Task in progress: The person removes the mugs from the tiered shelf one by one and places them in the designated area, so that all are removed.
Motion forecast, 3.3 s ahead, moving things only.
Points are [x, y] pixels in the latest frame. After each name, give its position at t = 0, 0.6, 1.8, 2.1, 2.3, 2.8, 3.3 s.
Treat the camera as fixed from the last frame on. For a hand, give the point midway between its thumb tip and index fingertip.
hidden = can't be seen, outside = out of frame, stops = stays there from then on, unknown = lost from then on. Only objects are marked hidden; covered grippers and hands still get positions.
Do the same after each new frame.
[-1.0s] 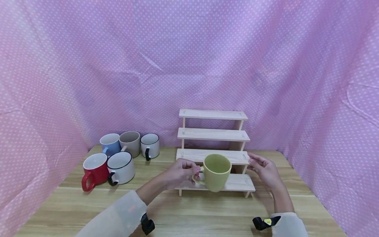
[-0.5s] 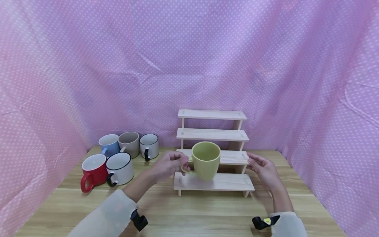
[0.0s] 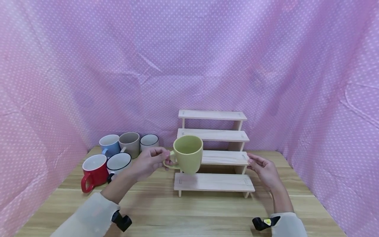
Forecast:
yellow-green mug: [188, 154] [161, 151] [151, 164] [146, 165] [146, 165] [144, 165] hidden
left hand: [166, 158] [140, 160] [140, 173] [138, 175] stops

